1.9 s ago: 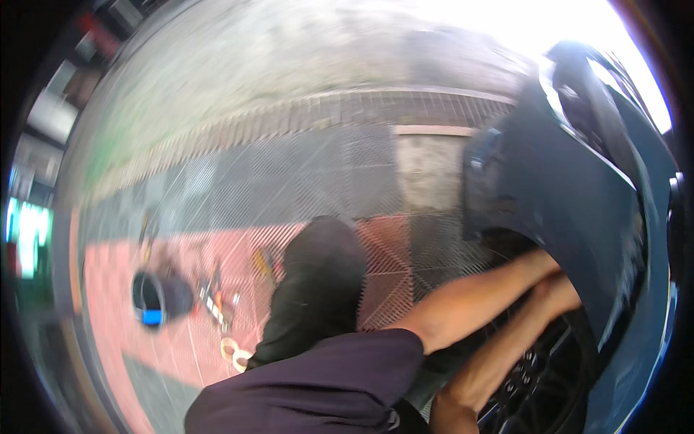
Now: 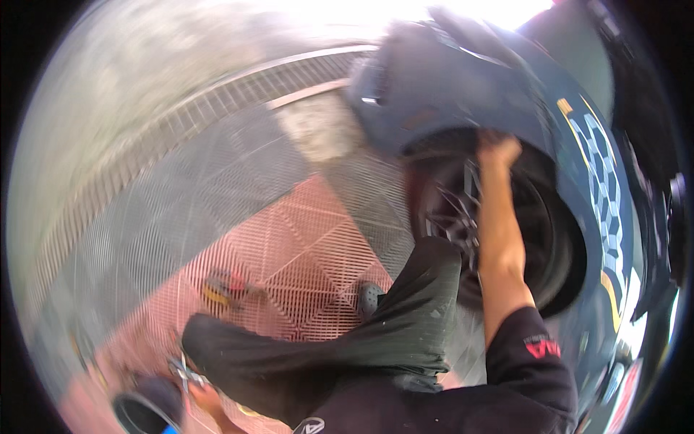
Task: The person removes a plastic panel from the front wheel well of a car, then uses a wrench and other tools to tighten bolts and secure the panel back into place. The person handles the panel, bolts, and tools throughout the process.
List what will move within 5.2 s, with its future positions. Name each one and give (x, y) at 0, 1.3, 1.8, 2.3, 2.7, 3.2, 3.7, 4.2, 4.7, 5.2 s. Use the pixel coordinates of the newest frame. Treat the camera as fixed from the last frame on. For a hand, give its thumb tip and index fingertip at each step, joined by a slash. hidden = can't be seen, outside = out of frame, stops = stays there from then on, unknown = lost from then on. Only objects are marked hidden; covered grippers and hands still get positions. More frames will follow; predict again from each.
blue-grey plastic bumper panel: (445, 92) (485, 96) (458, 112) (431, 120) (442, 101) (440, 101) (436, 106) (463, 109) (480, 106) (477, 102)
black socket wrench with chrome end: (186, 374) (506, 150) (488, 176) (203, 386) (235, 416) (234, 417) hidden hidden hidden hidden
silver offset ring wrench: (201, 381) (201, 381) (201, 381) (201, 381) (201, 381) (201, 381) (202, 380) (386, 239) (486, 142) (476, 136)
left hand: (198, 379)/(186, 373) (484, 152)/(484, 137) (469, 169)/(473, 153) (206, 392)/(194, 383) (254, 410)/(235, 412) (232, 390)/(227, 392) (205, 378)/(213, 377) (340, 260)/(337, 255) (467, 148)/(455, 150) (458, 142)/(447, 143)
right hand: (507, 129)/(501, 122) (497, 140)/(489, 128) (490, 136)/(482, 124) (502, 110)/(496, 101) (507, 110)/(501, 105) (505, 111)/(499, 106) (501, 122)/(490, 111) (509, 152)/(495, 129) (505, 144)/(500, 134) (503, 138)/(500, 133)

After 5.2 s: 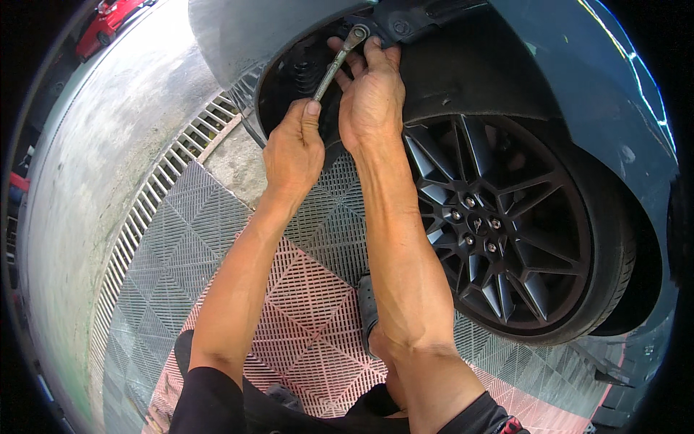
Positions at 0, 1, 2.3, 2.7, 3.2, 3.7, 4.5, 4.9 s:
blue-grey plastic bumper panel: (255, 33) (251, 40) (258, 29) (262, 21) (259, 21) (275, 30) (279, 27) (281, 26)
silver offset ring wrench: (333, 72) (336, 70) (321, 84) (338, 59) (337, 58) (341, 60) (339, 64) (339, 69)
left hand: (312, 102)/(313, 109) (321, 103)/(322, 102) (323, 96)/(326, 110) (333, 73)/(331, 59) (330, 71)/(330, 57) (339, 74)/(338, 59) (336, 70)/(336, 57) (338, 74)/(347, 94)
right hand: (374, 38)/(365, 35) (378, 39)/(366, 34) (389, 42)/(360, 25) (376, 44)/(357, 35) (368, 39)/(359, 31) stops

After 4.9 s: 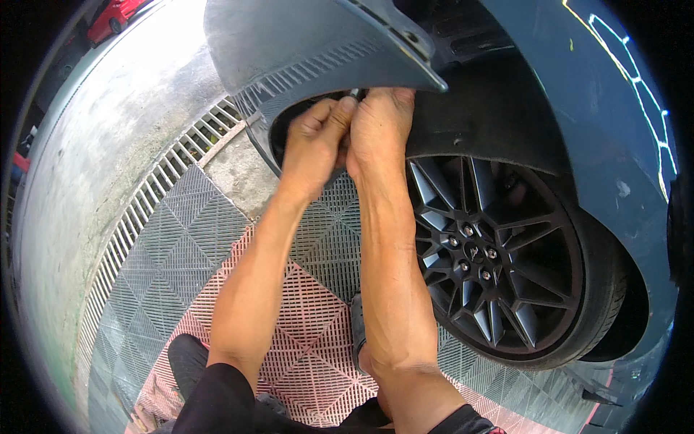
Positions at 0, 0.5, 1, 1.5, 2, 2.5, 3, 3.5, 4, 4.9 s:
blue-grey plastic bumper panel: (304, 52) (305, 49) (298, 50) (302, 49) (279, 67) (284, 7) (270, 7) (267, 21) (277, 35) (279, 42)
silver offset ring wrench: (354, 95) (356, 120) (328, 147) (309, 239) (282, 150) (301, 165) (361, 74) (365, 67) stops
left hand: (351, 99)/(358, 119) (345, 152)/(344, 155) (309, 204)/(304, 195) (280, 220)/(287, 178) (295, 164)/(297, 165) (292, 182)/(292, 164) (344, 140)/(335, 113) (333, 150)/(326, 137) (334, 167)/(325, 156) (345, 171)/(328, 153)
right hand: (387, 64)/(381, 55) (389, 59)/(379, 55) (372, 65)/(372, 56) (289, 134)/(293, 148) (341, 92)/(291, 96) (377, 82)/(348, 73) (366, 78)/(341, 76) (364, 69)/(345, 73) (366, 63)/(353, 74) (366, 55)/(351, 69)

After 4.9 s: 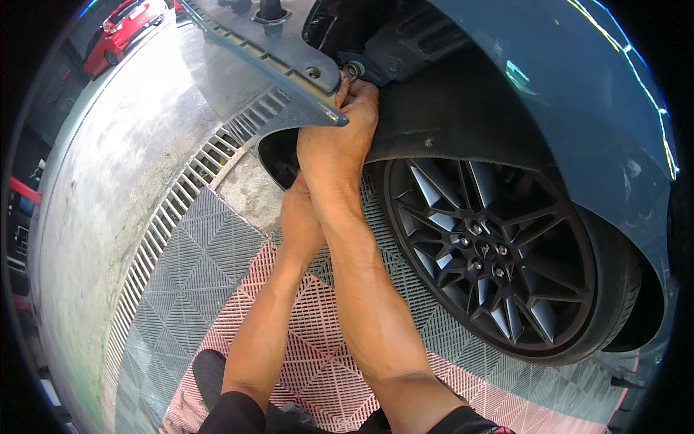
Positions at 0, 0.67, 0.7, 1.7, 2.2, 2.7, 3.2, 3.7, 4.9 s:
blue-grey plastic bumper panel: (255, 71) (264, 74) (264, 74) (270, 71) (266, 74) (281, 74) (302, 80) (306, 81) (301, 78)
silver offset ring wrench: (350, 78) (258, 214) (254, 219) (326, 127) (321, 124) (322, 121) hidden hidden hidden
left hand: (344, 184)/(326, 168) (239, 261)/(220, 245) (239, 261)/(219, 243) (317, 154)/(323, 147) (315, 145)/(310, 132) (322, 153)/(308, 118) (338, 157)/(332, 117) (322, 147)/(328, 127) (335, 132)/(328, 100)
right hand: (340, 69)/(332, 84) (310, 124)/(293, 130) (307, 130)/(293, 133) (365, 77)/(329, 77) (364, 77)/(343, 73) (368, 73)/(351, 66) (367, 76)/(351, 74) (370, 72)/(355, 66) (382, 76)/(365, 68)

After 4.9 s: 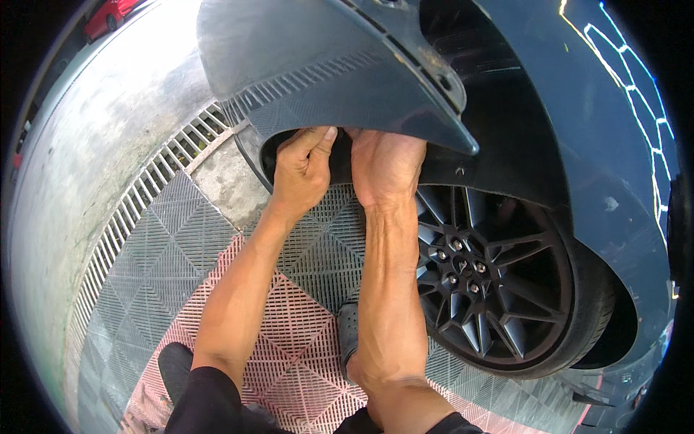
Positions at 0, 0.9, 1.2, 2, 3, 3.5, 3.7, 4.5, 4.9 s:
blue-grey plastic bumper panel: (314, 71) (312, 69) (301, 65) (302, 67) (299, 65) (106, 305) (90, 400) hidden hidden
silver offset ring wrench: hidden (365, 137) hidden hidden (342, 143) (104, 359) (132, 425) outside outside
left hand: (335, 133)/(334, 98) (367, 149)/(345, 110) (335, 136)/(332, 98) (336, 139)/(342, 100) (352, 169)/(334, 130) (120, 371)/(112, 355) (148, 433)/(140, 427) outside outside
right hand: (400, 85)/(383, 74) (427, 99)/(379, 70) (403, 98)/(387, 83) (397, 89)/(375, 77) (396, 84)/(376, 68) (377, 72)/(378, 58) (278, 274)/(280, 240) (453, 32)/(430, 28) (447, 28)/(436, 28)

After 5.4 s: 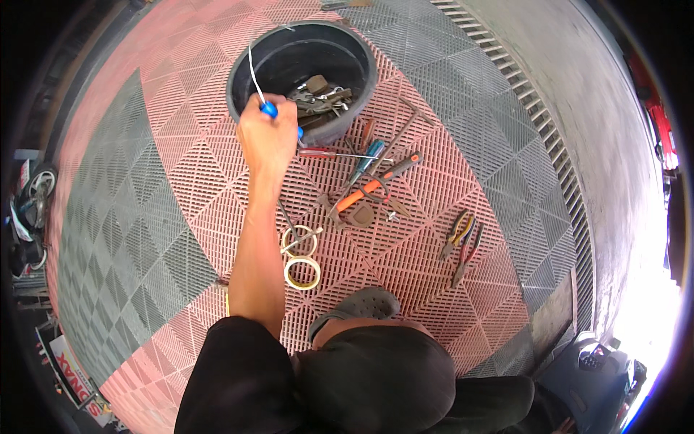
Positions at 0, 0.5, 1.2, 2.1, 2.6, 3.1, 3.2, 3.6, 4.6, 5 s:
black bucket with blue handle grip: (303, 85) (305, 135) (306, 155) (321, 161) (341, 161) (306, 143) (296, 143) (236, 159) (212, 148) (212, 148)
bunch of metal hand tools: (321, 95) (321, 95) (321, 95) (339, 138) (292, 172) (415, 220) (435, 210) (446, 182) (435, 181) (436, 189)
left hand: (286, 106)/(282, 106) (267, 189)/(267, 182) (282, 221)/(281, 216) (300, 227)/(296, 227) (319, 229)/(310, 227) (255, 188)/(254, 183) (241, 183)/(240, 179) (197, 206)/(194, 200) (364, 158)/(365, 151) (328, 79)/(326, 79)
right hand: outside/(580, 429) (571, 327)/(579, 315) (359, 210)/(358, 179) (318, 176)/(307, 142) (303, 204)/(310, 150) (410, 258)/(431, 194) (425, 242)/(448, 190) (438, 196)/(460, 178) (430, 199)/(456, 169) (474, 219)/(502, 203)

